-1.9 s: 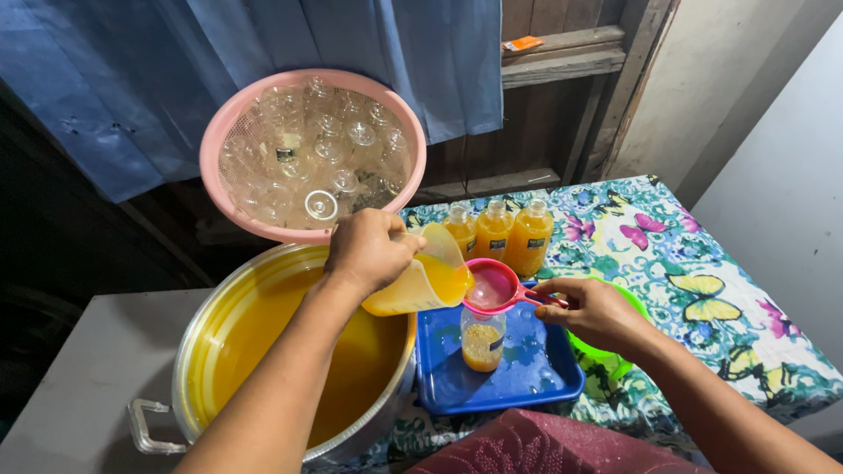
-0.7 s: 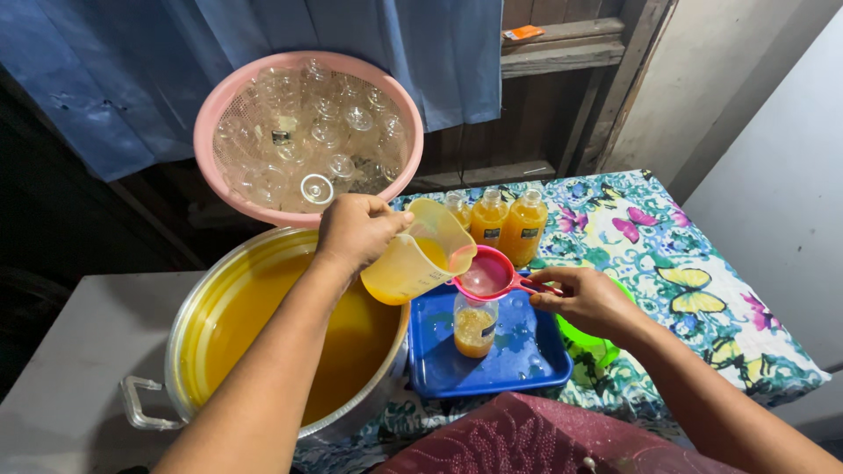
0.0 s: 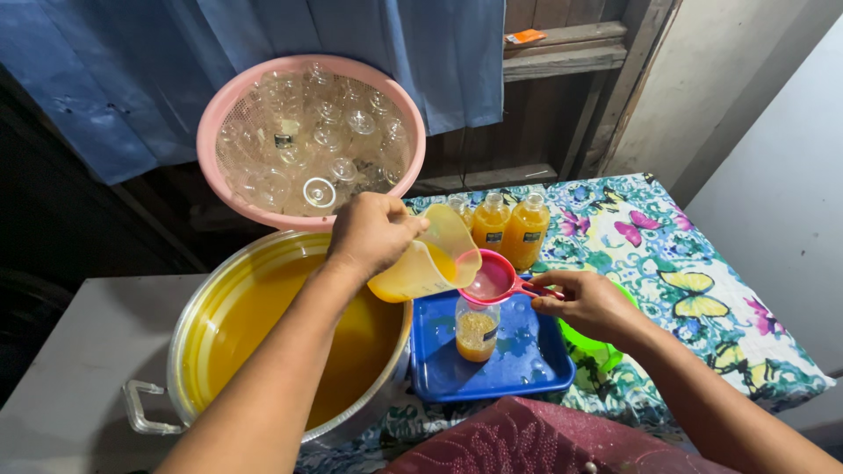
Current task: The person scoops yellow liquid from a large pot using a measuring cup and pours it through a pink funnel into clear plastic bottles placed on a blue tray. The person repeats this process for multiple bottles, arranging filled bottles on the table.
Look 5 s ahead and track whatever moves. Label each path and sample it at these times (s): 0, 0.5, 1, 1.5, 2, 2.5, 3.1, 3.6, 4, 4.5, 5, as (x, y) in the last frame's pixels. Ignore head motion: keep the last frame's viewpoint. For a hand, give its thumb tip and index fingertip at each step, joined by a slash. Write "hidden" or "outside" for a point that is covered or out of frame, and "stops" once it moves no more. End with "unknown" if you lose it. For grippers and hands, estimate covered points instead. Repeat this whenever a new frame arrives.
left hand: (425, 223)/(407, 229) (434, 228)/(417, 228) (439, 229)/(417, 230) (428, 224)/(409, 225) (416, 225)/(400, 233) (435, 228)/(415, 232) (432, 227)/(414, 230) (422, 223)/(404, 227) (434, 227)/(417, 226) (444, 227)/(426, 230) (444, 226)/(426, 228)

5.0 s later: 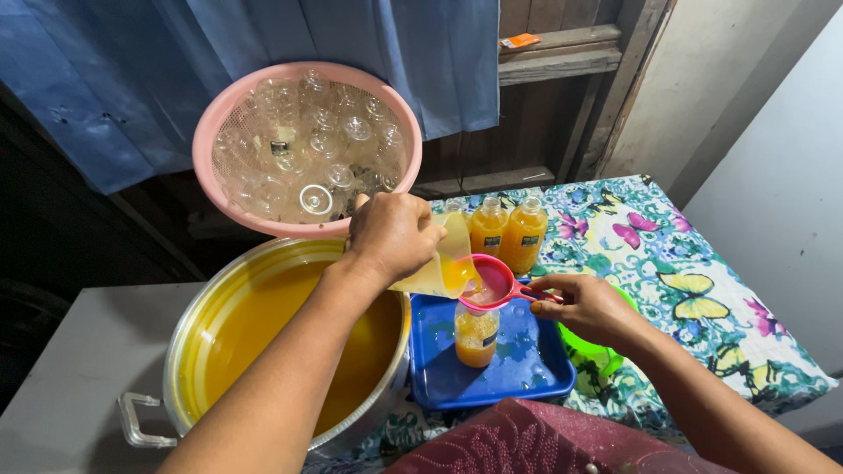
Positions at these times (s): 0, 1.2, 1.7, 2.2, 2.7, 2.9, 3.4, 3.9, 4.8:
left hand: (442, 232)/(424, 234) (443, 231)/(426, 233) (444, 230)/(429, 233) (446, 231)/(430, 233) (448, 235)/(433, 237) (450, 235)/(434, 238) (455, 236)/(438, 238) (465, 236)/(451, 236) (477, 249)/(459, 246)

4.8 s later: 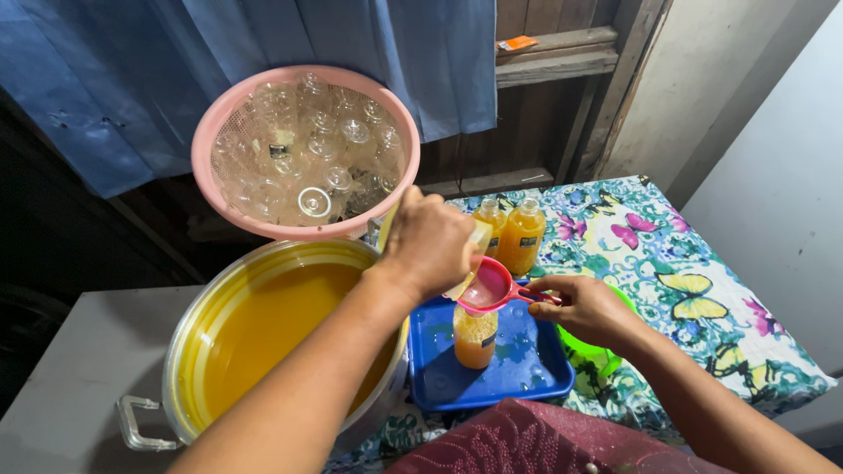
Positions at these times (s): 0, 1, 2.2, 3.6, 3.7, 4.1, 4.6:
translucent plastic measuring cup: (448, 253) (262, 338) (398, 271) (431, 266) (431, 266) (435, 265) (438, 265)
left hand: (476, 250)/(458, 248) (311, 324)/(301, 329) (394, 236)/(378, 241) (438, 230)/(424, 231) (438, 230)/(425, 229) (441, 229)/(429, 231) (445, 230)/(433, 233)

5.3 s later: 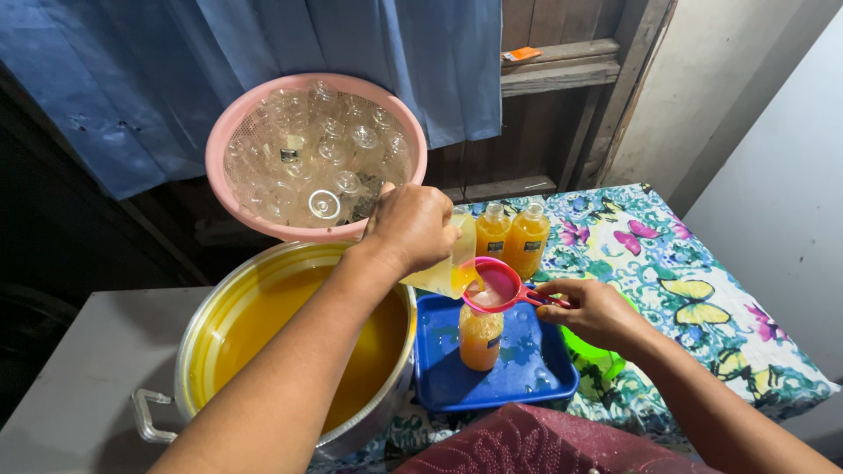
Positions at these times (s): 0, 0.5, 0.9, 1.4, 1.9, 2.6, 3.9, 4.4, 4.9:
translucent plastic measuring cup: (445, 263) (445, 263) (445, 264) (439, 260) (402, 263) (385, 260) (417, 247) (456, 236) (453, 237)
pink funnel with nested red strainer: (491, 284) (491, 285) (490, 285) (492, 285) (486, 287) (545, 257) (517, 330) stops
clear plastic bottle with dark label: (479, 338) (479, 338) (479, 338) (479, 338) (479, 338) (479, 338) (481, 318) (574, 241) (569, 242)
left hand: (454, 230)/(440, 234) (454, 230)/(442, 233) (454, 229)/(443, 233) (451, 228)/(431, 227) (391, 229)/(375, 236) (370, 226)/(364, 232) (403, 215)/(388, 229) (446, 204)/(432, 216) (440, 208)/(429, 219)
right hand: (540, 315)/(534, 297) (540, 316)/(534, 298) (539, 314)/(533, 295) (539, 311)/(535, 293) (524, 282)/(523, 278) (569, 258)/(572, 251) (477, 290)/(484, 274) (572, 207)/(588, 196) (567, 217)/(586, 210)

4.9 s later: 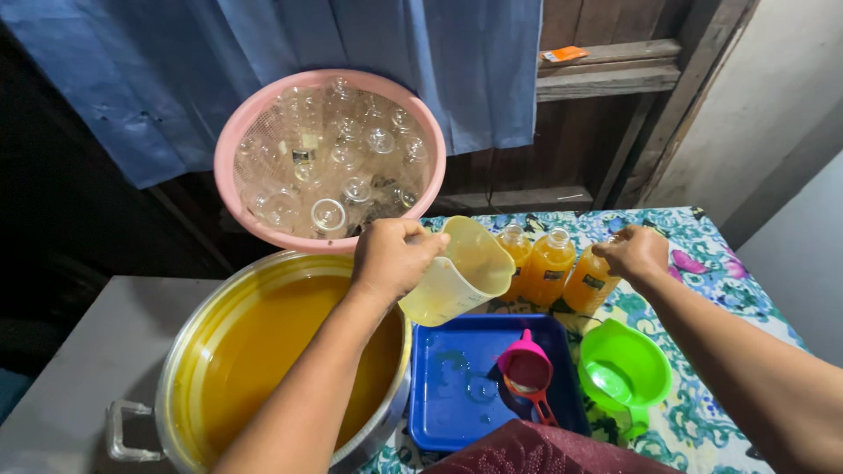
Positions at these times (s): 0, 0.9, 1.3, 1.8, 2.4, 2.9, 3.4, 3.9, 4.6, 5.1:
translucent plastic measuring cup: (457, 271) (381, 277) (289, 279) (232, 276) (247, 272) (319, 266) (343, 279) stops
pink funnel with nested red strainer: (526, 367) (526, 367) (526, 367) (526, 367) (526, 367) (526, 367) (526, 367) (526, 367) (532, 344) (505, 279)
clear plastic bottle with dark label: (593, 278) (573, 275) stops
clear plastic bottle with dark label: hidden hidden hidden (264, 205) (243, 166) (348, 237) (460, 351) (461, 365) stops
left hand: (445, 239)/(433, 249) (364, 245)/(356, 256) (265, 249)/(259, 260) (204, 249)/(202, 267) (222, 242)/(222, 257) (299, 234)/(292, 246) (322, 244)/(318, 257) (321, 246)/(318, 258) (321, 241)/(316, 254) (326, 241)/(321, 251)
right hand: (594, 248)/(617, 241) (469, 210)/(470, 203) (337, 224)/(339, 204) (279, 231)/(261, 187) (340, 160)/(344, 161) (486, 218)/(426, 204) (469, 351)/(487, 309) (469, 384)/(499, 322) (546, 349)/(559, 333) (527, 276)/(527, 274)

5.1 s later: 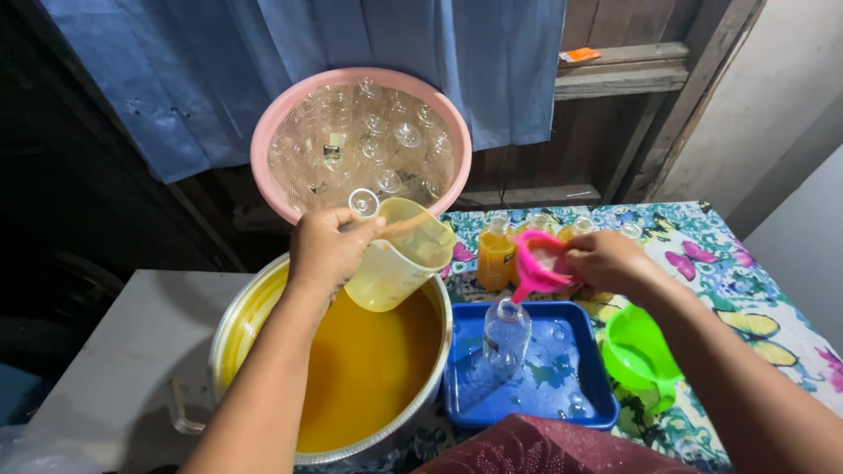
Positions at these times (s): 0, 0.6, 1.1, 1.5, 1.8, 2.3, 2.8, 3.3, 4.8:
translucent plastic measuring cup: (399, 255) (400, 260) (353, 299) (302, 320) (329, 344) (367, 335) (393, 301) (433, 274) (451, 277)
pink funnel with nested red strainer: (543, 261) (515, 282) (516, 278) (514, 287) (517, 287) (516, 282) (515, 288) stops
left hand: (381, 221)/(374, 232) (384, 226)/(377, 238) (349, 272)/(334, 280) (345, 315)/(345, 322) (368, 331)/(358, 335) (346, 310)/(342, 324) (360, 277)/(354, 294) (419, 236)/(413, 249) (453, 240)/(433, 246)
right hand: (563, 258)/(561, 257) (536, 295)/(542, 261) (567, 299)/(563, 287) (570, 295)/(563, 287) (570, 296)/(565, 288) (577, 290)/(567, 285) (577, 304)/(565, 304) (572, 301)/(567, 309) (569, 302)/(564, 308)

